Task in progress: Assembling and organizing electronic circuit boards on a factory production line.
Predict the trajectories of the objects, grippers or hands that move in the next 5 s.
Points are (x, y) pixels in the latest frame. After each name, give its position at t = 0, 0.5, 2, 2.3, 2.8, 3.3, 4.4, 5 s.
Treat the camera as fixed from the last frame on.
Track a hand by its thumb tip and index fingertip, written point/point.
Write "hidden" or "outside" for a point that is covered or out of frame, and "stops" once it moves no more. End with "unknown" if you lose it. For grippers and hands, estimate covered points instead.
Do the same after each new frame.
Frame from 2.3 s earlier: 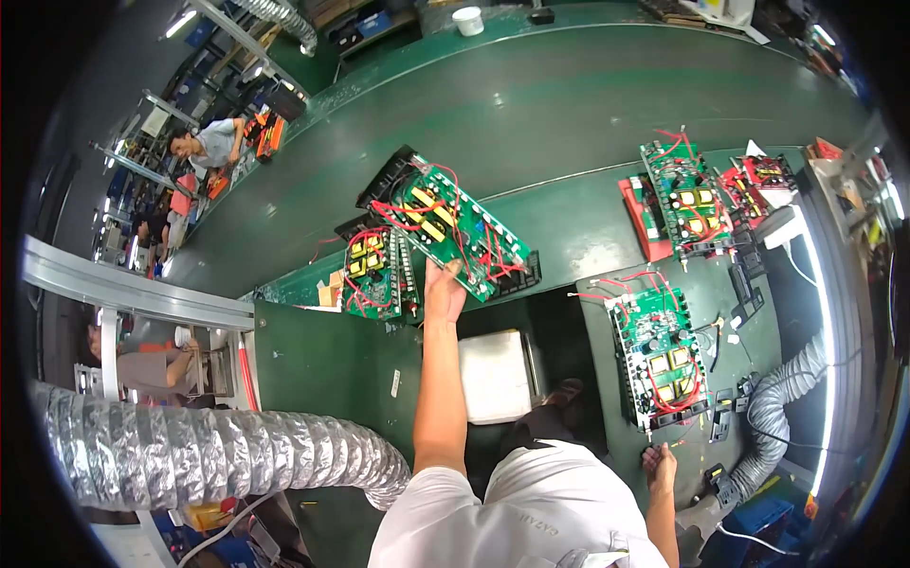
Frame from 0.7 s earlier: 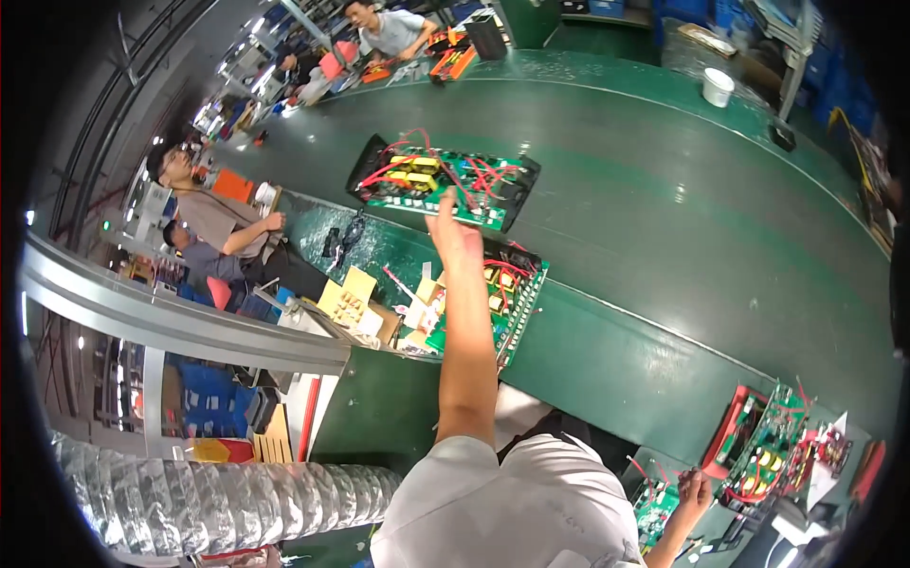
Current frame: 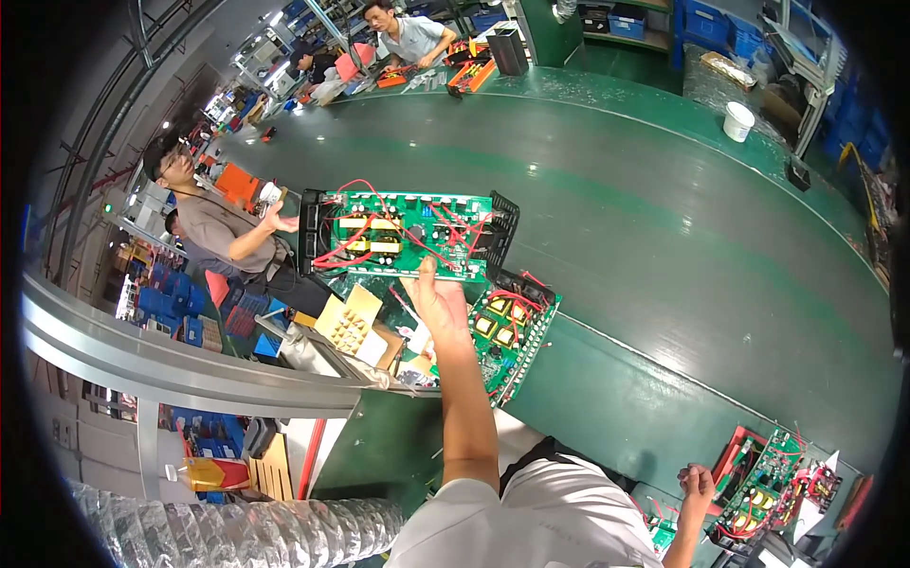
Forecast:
green circuit board with black end panels: (407, 234) (372, 213) hidden hidden hidden hidden hidden hidden
green circuit board with yellow transformers and red wires: (660, 525) (660, 525) (619, 544) (615, 552) (613, 562) outside outside outside
left hand: (430, 260)/(407, 241) (449, 227)/(443, 218) (667, 522)/(660, 489) (666, 517)/(656, 492) (652, 526)/(651, 500) (649, 532)/(651, 507) (675, 533)/(675, 508) (710, 532)/(703, 513)
right hand: (695, 469)/(689, 469) (680, 481)/(675, 478) outside outside outside outside outside outside

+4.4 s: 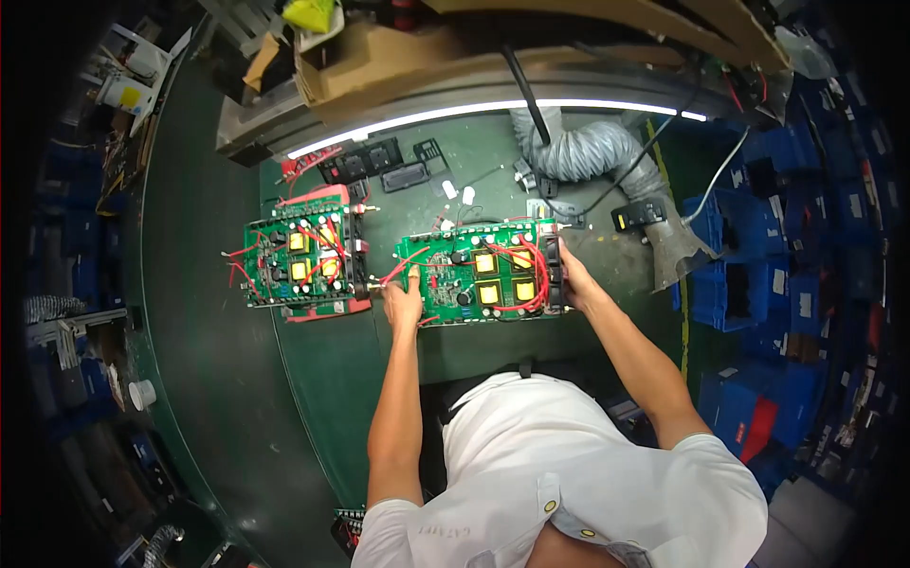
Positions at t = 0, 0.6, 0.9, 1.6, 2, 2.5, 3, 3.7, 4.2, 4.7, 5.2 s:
green circuit board with yellow transformers and red wires: (481, 273) (463, 219) (474, 227) (464, 216) stops
left hand: (418, 273)/(402, 288) (398, 220)/(391, 241) (408, 238)/(383, 225) (646, 359)/(646, 349) (698, 338)/(698, 330) (651, 321)/(646, 324) (647, 298)/(637, 306) (652, 289)/(643, 298) (647, 293)/(633, 305) (645, 297)/(638, 315) (644, 304)/(637, 312)
right hand: (563, 240)/(535, 254) (529, 185)/(509, 204) (539, 221)/(527, 221) (652, 374)/(647, 384) (712, 324)/(711, 327) (662, 241)/(655, 221) (646, 214)/(640, 208) (656, 279)/(654, 274) (652, 279)/(645, 255) (652, 282)/(645, 265) (656, 292)/(645, 272)

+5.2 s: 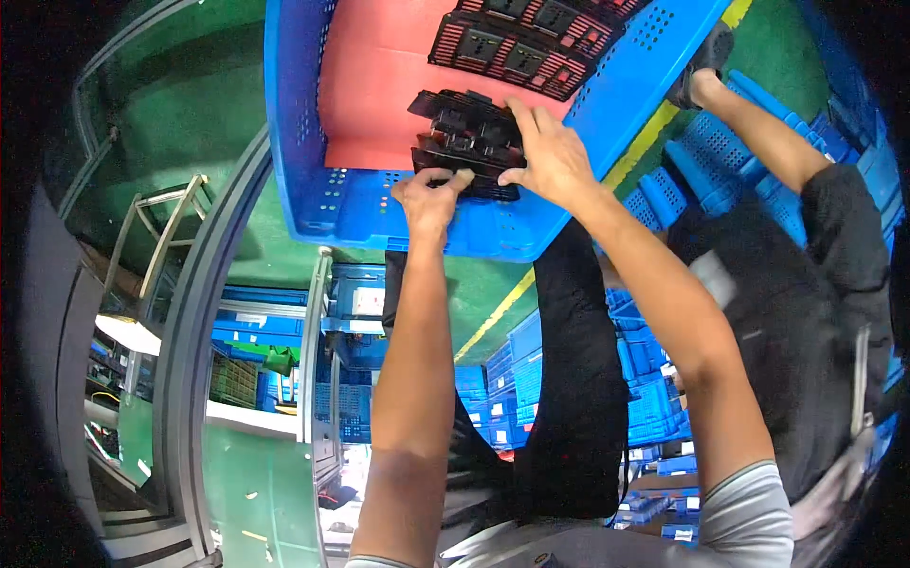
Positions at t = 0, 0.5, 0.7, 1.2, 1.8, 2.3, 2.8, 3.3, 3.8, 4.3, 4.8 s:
stack of black vented plastic panels: (469, 143) (472, 145) (472, 158) (533, 466) outside hidden hidden hidden hidden hidden hidden
pair of black vented plastic panels: (518, 43) (518, 43) (518, 43) (518, 43) (518, 43) (518, 43) (518, 43) (518, 43) (518, 43) (518, 43) (542, 13)
left hand: (470, 176)/(447, 178) (456, 159)/(442, 164) (452, 174)/(443, 174) (470, 416)/(434, 418) outside unknown
right hand: (513, 172)/(515, 104) (514, 169)/(513, 109) (519, 184)/(519, 119) (571, 460)/(643, 432) unknown

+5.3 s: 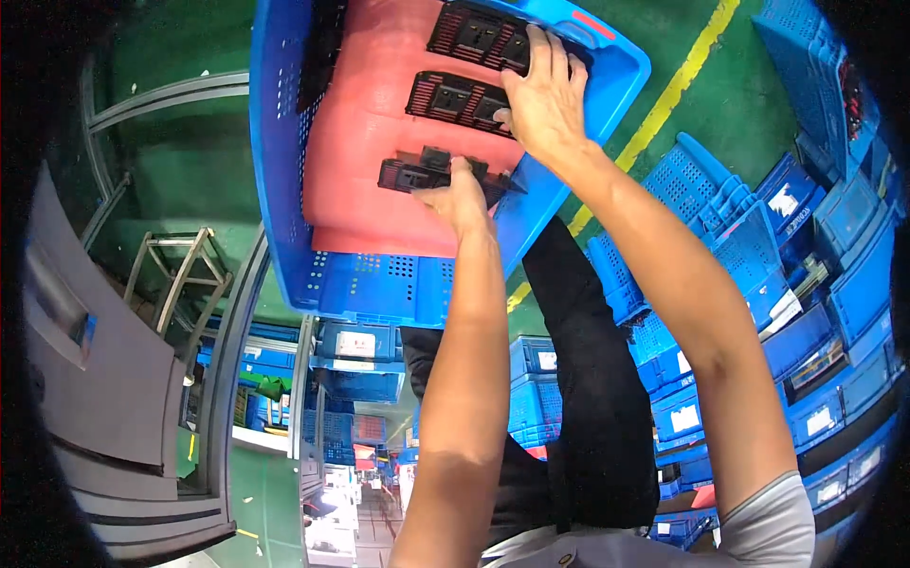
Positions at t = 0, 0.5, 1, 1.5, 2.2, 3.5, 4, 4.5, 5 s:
pair of black vented plastic panels: (448, 175) (453, 184) (450, 183) (454, 186) (409, 316) (109, 472) hidden hidden hidden
pair of black vented plastic panels: (481, 70) (480, 77) (487, 81) (480, 93) (486, 194) hidden hidden hidden hidden
left hand: (465, 155)/(423, 184) (452, 176)/(427, 188) (447, 181)/(432, 184) (462, 175)/(438, 190) (397, 289)/(411, 272) (110, 449)/(101, 423) (73, 423)/(72, 392) (96, 384)/(103, 364) (281, 369)/(277, 353)
right hand: (508, 113)/(513, 77) (500, 105)/(509, 63) (519, 110)/(537, 80) (520, 125)/(533, 92) (508, 240)/(514, 236) unknown

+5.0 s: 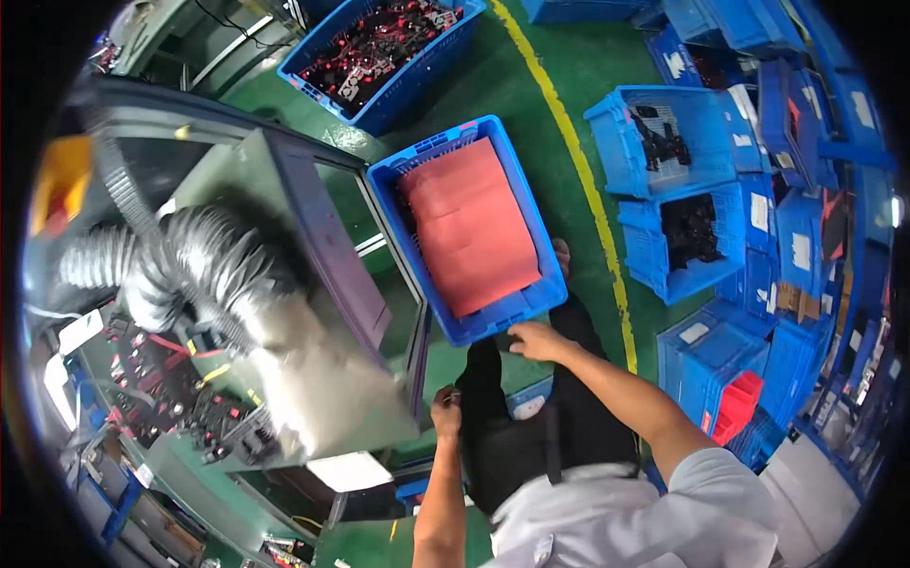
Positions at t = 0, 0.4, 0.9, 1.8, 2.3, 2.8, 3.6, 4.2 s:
pink foam sheet: (471, 227) (442, 231) (463, 221) (527, 301) (583, 272) (659, 281) (748, 255) (851, 219)
left hand: (454, 392)/(448, 386) (444, 280)/(420, 278) (455, 314)/(447, 322) (480, 391)/(479, 383) (516, 359)/(507, 349) (596, 319)/(595, 318) (679, 288)/(671, 288) (809, 218)/(807, 215)
right hand: (511, 345)/(509, 330) (487, 257)/(508, 232) (480, 260)/(489, 253) (546, 301)/(539, 297) (611, 314)/(626, 281) (671, 329)/(673, 299) (771, 270)/(765, 259) (831, 286)/(833, 281)

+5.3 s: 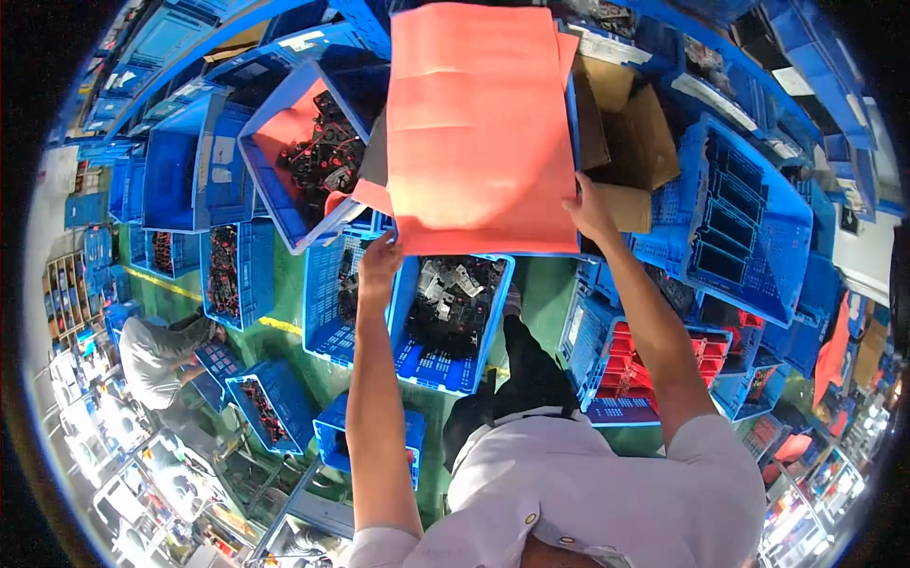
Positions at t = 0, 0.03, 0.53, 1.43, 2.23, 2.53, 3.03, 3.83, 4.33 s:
pink foam sheet: (479, 131) (476, 134) (481, 267) (462, 321) (428, 115) (459, 131) (462, 150) (428, 205) (428, 205)
left hand: (395, 247)/(392, 232) (388, 255)/(386, 239) (427, 346)/(423, 332) (398, 383)/(395, 375) (425, 215)/(425, 222) (469, 237)/(473, 250) (447, 377)/(447, 376) (490, 500)/(493, 497) (400, 471)/(399, 476)
right hand: (563, 197)/(577, 170) (557, 204)/(569, 177) (538, 324)/(531, 307) (548, 331)/(544, 316) (528, 119)/(529, 116) (565, 140)/(568, 132) (533, 193)/(531, 172) (403, 463)/(396, 453) (414, 470)/(397, 460)

